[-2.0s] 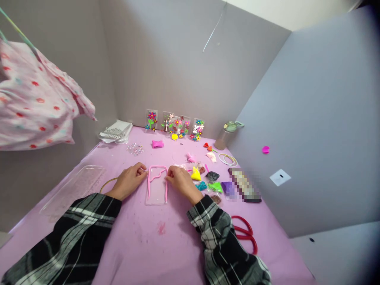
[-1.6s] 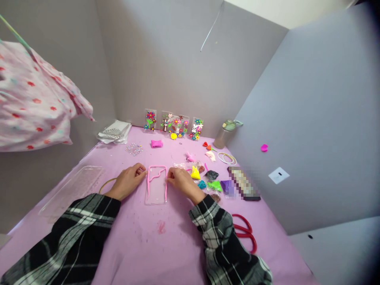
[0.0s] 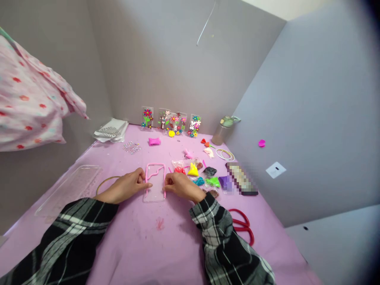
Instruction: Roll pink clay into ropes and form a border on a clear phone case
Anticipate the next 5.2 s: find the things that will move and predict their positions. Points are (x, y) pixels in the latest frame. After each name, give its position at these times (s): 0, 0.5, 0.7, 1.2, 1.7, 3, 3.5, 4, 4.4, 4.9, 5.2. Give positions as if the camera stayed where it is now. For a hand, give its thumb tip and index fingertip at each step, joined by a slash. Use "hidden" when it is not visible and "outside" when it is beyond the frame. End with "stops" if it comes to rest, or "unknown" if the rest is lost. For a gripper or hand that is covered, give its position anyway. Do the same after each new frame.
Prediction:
small plastic bag of light pink clay: (188, 154) (188, 154) (188, 154) (188, 154) (190, 154) (169, 178) (168, 178) (165, 176) (165, 180) (166, 180) (189, 169)
left hand: (151, 185)/(144, 182) (148, 186)/(143, 182) (150, 185)/(143, 182) (150, 186)/(143, 182) (132, 154)/(126, 168) (159, 179)/(163, 173) (163, 180)/(165, 175) (158, 175)/(160, 173) (162, 180)/(161, 181) (160, 181)/(149, 191) (138, 159)/(137, 167)
right hand: (164, 190)/(167, 189) (165, 190)/(167, 189) (165, 190)/(167, 189) (164, 191)/(167, 190) (193, 149)/(194, 148) (169, 178)/(166, 177) (168, 176)/(169, 175) (167, 176)/(170, 174) (166, 177)/(168, 178) (166, 174)/(169, 176) (192, 165)/(192, 168)

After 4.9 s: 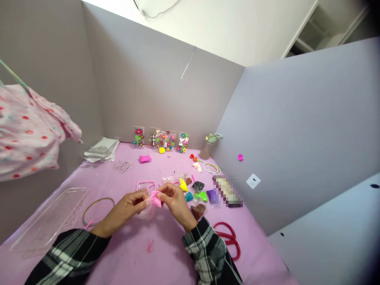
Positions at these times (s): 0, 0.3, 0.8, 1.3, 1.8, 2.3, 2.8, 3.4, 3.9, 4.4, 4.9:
small plastic bag of light pink clay: (156, 199) (178, 185) (168, 203) (168, 203) (168, 203) hidden hidden hidden hidden hidden hidden
small pinch of pink clay: hidden (129, 181) (135, 194) (131, 189) (125, 197) hidden hidden hidden hidden hidden hidden
left hand: (150, 200)/(140, 211) (130, 180)/(128, 188) (140, 183)/(133, 202) (135, 180)/(135, 187) (138, 188)/(139, 191) (149, 204)/(155, 203) (151, 207)/(151, 212) (155, 210)/(155, 215) stops
right hand: (156, 192)/(159, 194) (180, 182)/(181, 184) (176, 185)/(174, 188) (163, 183)/(160, 184) (163, 187)/(160, 189) (160, 199)/(157, 201) (160, 198)/(159, 202) (156, 208)/(159, 206) (155, 212)/(158, 211) (155, 209)/(157, 213) (155, 209)/(157, 212)

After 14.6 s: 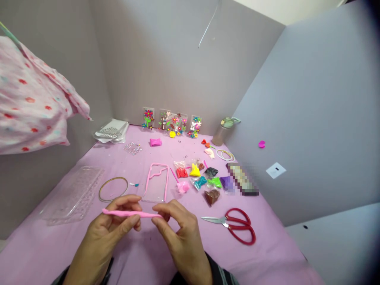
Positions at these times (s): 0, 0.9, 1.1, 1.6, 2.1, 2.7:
pink clay rope: (132, 214) (136, 222) (135, 226) (138, 232) (143, 234) (146, 234)
left hand: (139, 212)/(137, 202) (140, 220)/(140, 220) (145, 225)/(143, 219) (149, 231)/(148, 234) (149, 234)/(150, 235) (143, 236)/(142, 232)
right hand: (153, 217)/(149, 214) (159, 219)/(159, 216) (158, 221)/(160, 217) (149, 235)/(150, 235) (151, 238)/(148, 236) (149, 242)/(148, 234)

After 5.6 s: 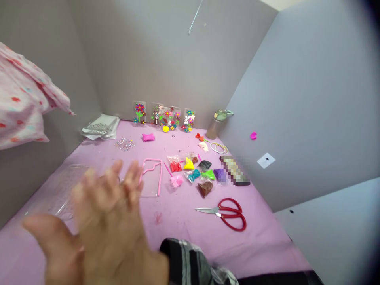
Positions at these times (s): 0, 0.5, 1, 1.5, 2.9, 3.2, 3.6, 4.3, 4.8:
pink clay rope: hidden (138, 211) (128, 212) (108, 271) (101, 252) (101, 244) (102, 233) (102, 221) (117, 212)

